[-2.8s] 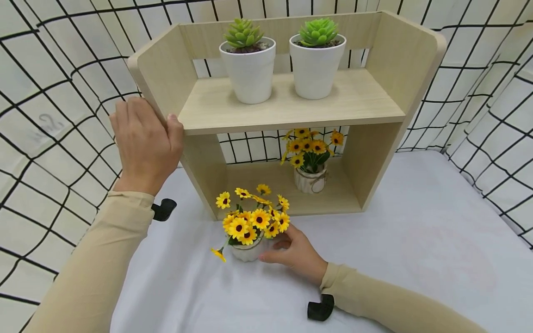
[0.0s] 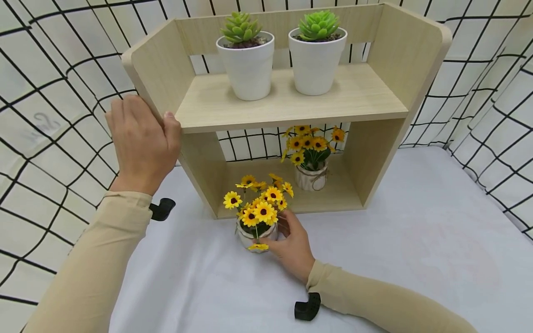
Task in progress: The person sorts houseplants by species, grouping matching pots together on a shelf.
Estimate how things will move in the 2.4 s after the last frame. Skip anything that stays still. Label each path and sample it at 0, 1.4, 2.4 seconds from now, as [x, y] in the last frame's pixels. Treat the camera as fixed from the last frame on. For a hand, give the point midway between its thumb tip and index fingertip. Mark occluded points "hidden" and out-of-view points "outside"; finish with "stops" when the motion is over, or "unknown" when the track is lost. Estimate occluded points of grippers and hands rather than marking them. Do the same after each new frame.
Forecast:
yellow sunflowers in white pot: [258, 218] [264, 202] hidden
right hand: [254, 224] [263, 210] unknown

